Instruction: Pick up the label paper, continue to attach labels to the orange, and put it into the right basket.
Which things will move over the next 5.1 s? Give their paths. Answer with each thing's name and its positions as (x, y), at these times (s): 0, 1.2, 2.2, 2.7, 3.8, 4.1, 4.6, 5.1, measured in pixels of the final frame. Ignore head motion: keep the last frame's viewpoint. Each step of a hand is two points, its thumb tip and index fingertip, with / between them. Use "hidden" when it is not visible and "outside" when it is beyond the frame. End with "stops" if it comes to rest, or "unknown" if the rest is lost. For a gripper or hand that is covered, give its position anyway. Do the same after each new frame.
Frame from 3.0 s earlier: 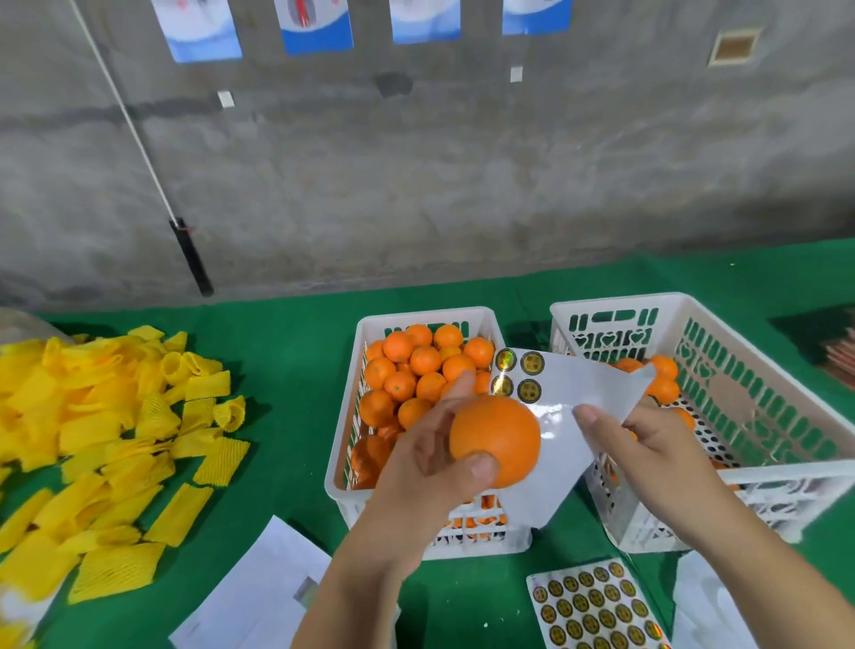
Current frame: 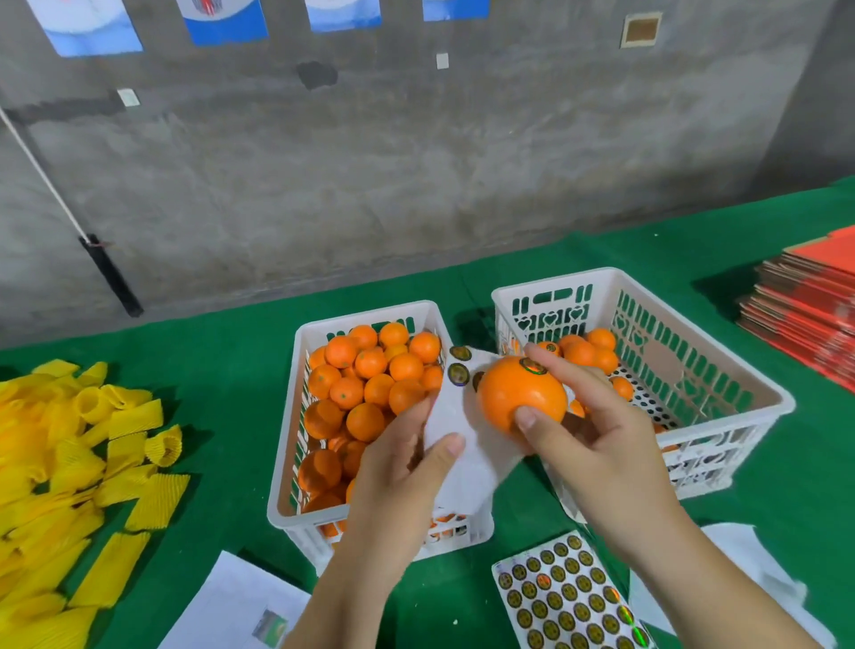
nearly used-up white label sheet: (468, 435) (439, 408) (425, 425) (485, 439) (496, 472) (503, 468) (512, 492) (489, 456)
orange: hidden hidden hidden (402, 460) (443, 473) (452, 476) (458, 497) (439, 443)
left hand: (461, 437)/(457, 389) (407, 413)/(412, 392) (354, 459)/(319, 443) (384, 446)/(409, 411) (459, 463)/(424, 376) (477, 469)/(435, 381) (493, 500)/(441, 402) (457, 427)/(418, 355)
right hand: (515, 417)/(525, 356) (478, 402)/(477, 395) (438, 417)/(437, 404) (490, 416)/(475, 395) (481, 429)/(467, 393) (481, 430)/(478, 405) (485, 446)/(489, 422) (483, 405)/(471, 361)

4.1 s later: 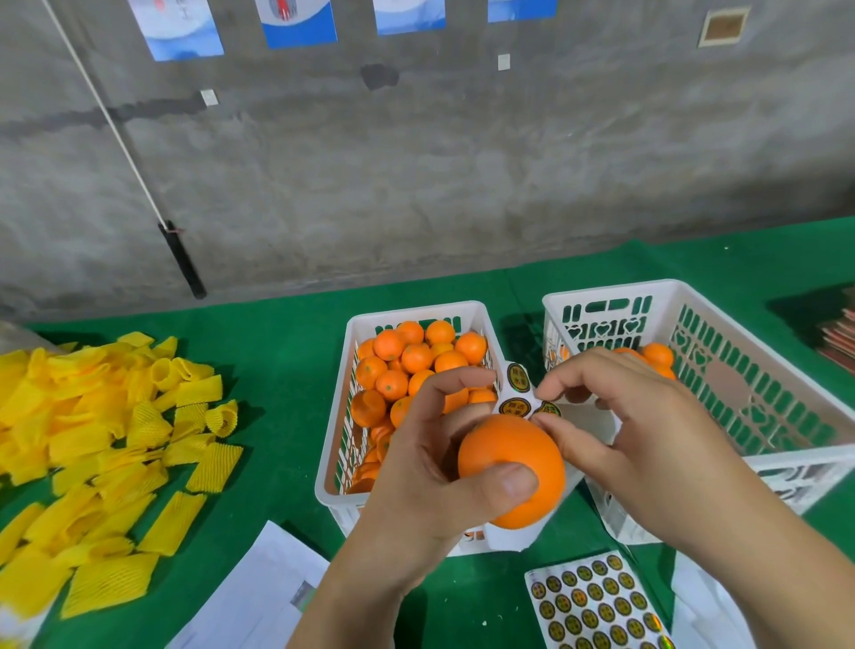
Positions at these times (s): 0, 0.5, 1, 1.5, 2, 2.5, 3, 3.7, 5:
nearly used-up white label sheet: (561, 468) (570, 493) (548, 455) (543, 320) (506, 198) (459, 207) (478, 216) (429, 366) (394, 419)
orange: (510, 470) (513, 483) (499, 425) (479, 311) (495, 325) (485, 337) (486, 345) (491, 438) (712, 425)
left hand: (540, 464)/(495, 377) (553, 498)/(501, 398) (528, 419)/(483, 350) (499, 252)/(450, 215) (612, 373)/(487, 201) (593, 392)/(470, 213) (596, 388)/(444, 233) (450, 385)/(452, 363) (356, 413)/(364, 419)
right hand: (539, 430)/(536, 405) (542, 445)/(547, 422) (541, 405)/(531, 360) (556, 263)/(551, 258) (572, 272)/(574, 283) (569, 299)/(577, 310) (564, 307)/(536, 329) (513, 416)/(485, 420) (715, 428)/(711, 450)

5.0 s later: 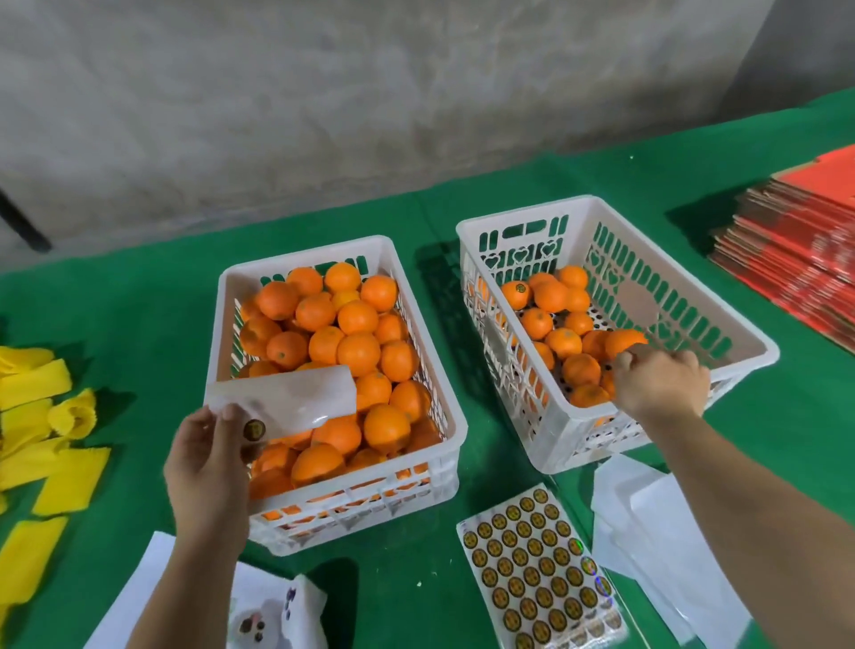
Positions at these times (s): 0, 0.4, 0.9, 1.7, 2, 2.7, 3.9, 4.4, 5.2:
nearly used-up white label sheet: (283, 403) (190, 397) (295, 380) (251, 389) (255, 391) (324, 405) (487, 543) (494, 548) (455, 589)
orange: (624, 345) (638, 357) stops
orange: hidden hidden hidden (374, 373) (372, 404) (445, 419) (543, 587) (558, 595) (532, 589)
left hand: (228, 406)/(241, 410) (180, 422)/(175, 422) (277, 420)/(274, 404) (234, 413)/(230, 406) (236, 409)/(238, 401) (308, 438)/(325, 442) (538, 529)/(522, 509) (552, 539)/(539, 515) (482, 539)/(503, 540)
right hand: (632, 356)/(628, 377) (506, 367)/(519, 355) (367, 392)/(358, 332) (356, 395)/(374, 350) (347, 425)/(363, 381) (420, 442)/(436, 394) (534, 532)/(525, 500) (557, 522)/(541, 516) (571, 602)/(550, 581)

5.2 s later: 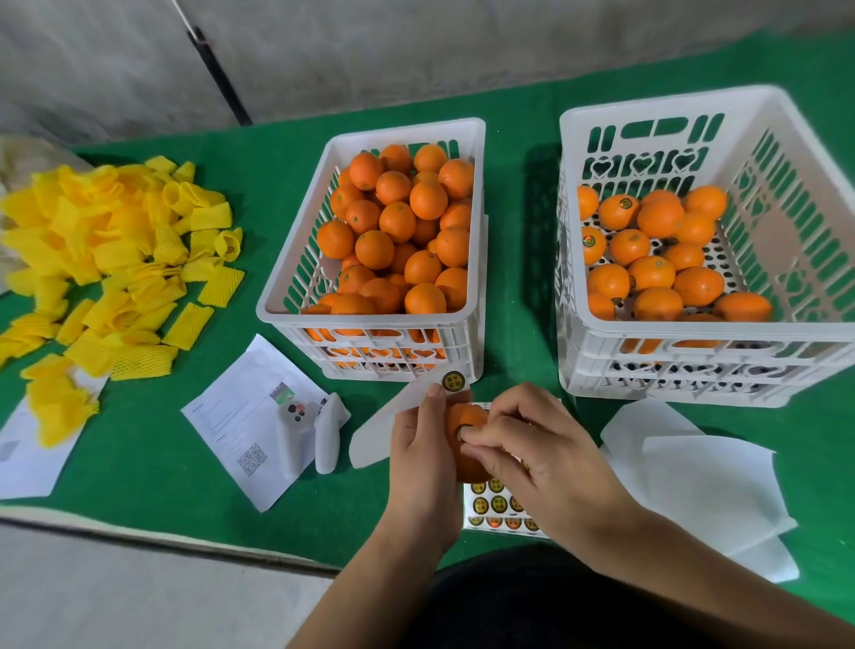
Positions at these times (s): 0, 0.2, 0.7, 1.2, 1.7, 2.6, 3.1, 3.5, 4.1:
nearly used-up white label sheet: (401, 412) (389, 406) (391, 393) (422, 357) (457, 307) (509, 257) (505, 268) (503, 270) (505, 259)
orange: (468, 442) (455, 430) (466, 422) (486, 419) (551, 332) (587, 267) stops
left hand: (436, 386)/(459, 398) (428, 385)/(444, 398) (427, 373)/(441, 372) (441, 363)/(461, 376) (494, 290)/(506, 289) (515, 271)/(532, 274) (511, 281)/(528, 281) (510, 286)/(529, 292) (518, 284)/(533, 294)
right hand: (472, 443)/(471, 431) (463, 476)/(444, 408) (489, 413)/(478, 361) (486, 368)/(469, 373) (532, 321)/(540, 283) (579, 281)/(592, 246) (612, 240)/(622, 228) (605, 295)/(626, 268) (527, 286)/(525, 283)

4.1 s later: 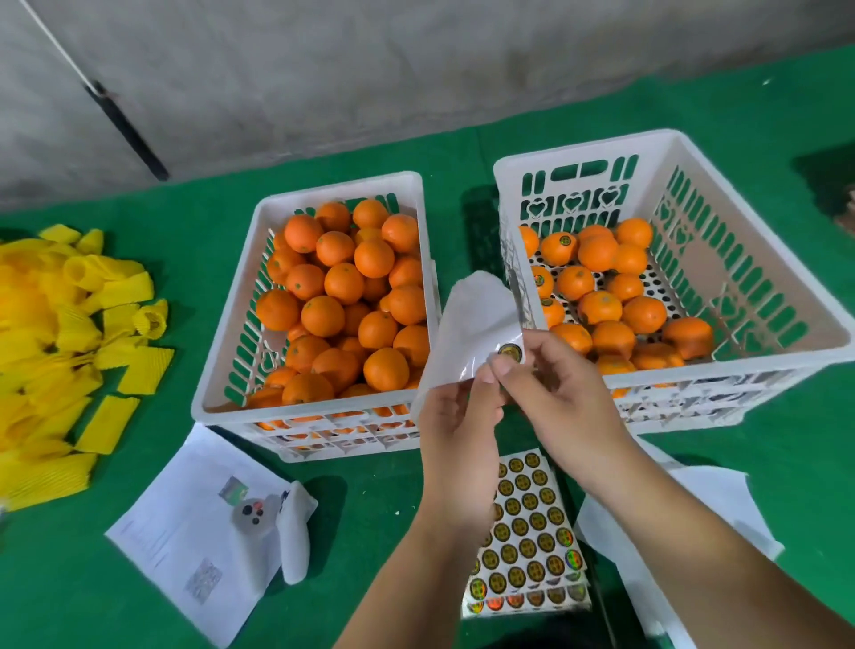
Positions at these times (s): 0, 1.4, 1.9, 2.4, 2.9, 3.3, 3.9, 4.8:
nearly used-up white label sheet: (472, 335) (451, 286) (385, 213) (397, 231) (427, 284) (397, 294) (451, 309) (408, 276)
orange: hidden (359, 349) (391, 348) (438, 346) (438, 354) (446, 372) (483, 391) (575, 279)
left hand: (491, 362)/(506, 369) (320, 355)/(411, 337) unknown
right hand: (499, 362)/(496, 358) (497, 290)/(496, 261) (462, 291)/(449, 270) (476, 317)/(455, 320) (560, 258)/(545, 252) (500, 368)/(467, 335) (543, 344)/(472, 317) (577, 244)/(573, 256)

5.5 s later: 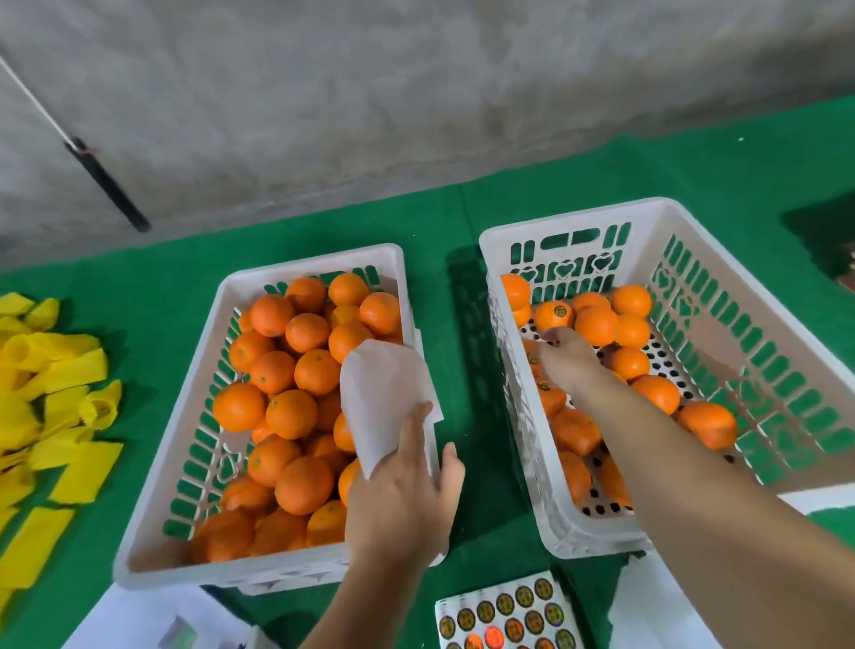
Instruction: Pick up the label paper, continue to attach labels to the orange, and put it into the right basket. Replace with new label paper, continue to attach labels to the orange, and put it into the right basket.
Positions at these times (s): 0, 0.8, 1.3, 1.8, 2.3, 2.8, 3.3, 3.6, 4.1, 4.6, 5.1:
nearly used-up white label sheet: (385, 395) outside outside outside stops
full sheet of round gold labels: (508, 617) (508, 617) (508, 617) (508, 617) (508, 617) (508, 617) outside (508, 623) (498, 617) outside outside
orange: hidden hidden hidden hidden hidden hidden (308, 452) (277, 583) outside outside outside
left hand: (454, 453)/(433, 406) (518, 532)/(519, 484) outside/(585, 582) outside/(513, 592) (398, 511)/(404, 479) (347, 490)/(319, 440) (335, 464)/(290, 424) (320, 581)/(247, 534) outside/(410, 635) outside outside
right hand: (535, 340)/(542, 332) (514, 483)/(490, 422) (696, 603)/(704, 586) outside/(814, 599) outside/(481, 580) outside/(506, 564) outside/(499, 581) (516, 633)/(511, 566) outside/(506, 549) outside/(479, 606) outside/(482, 614)

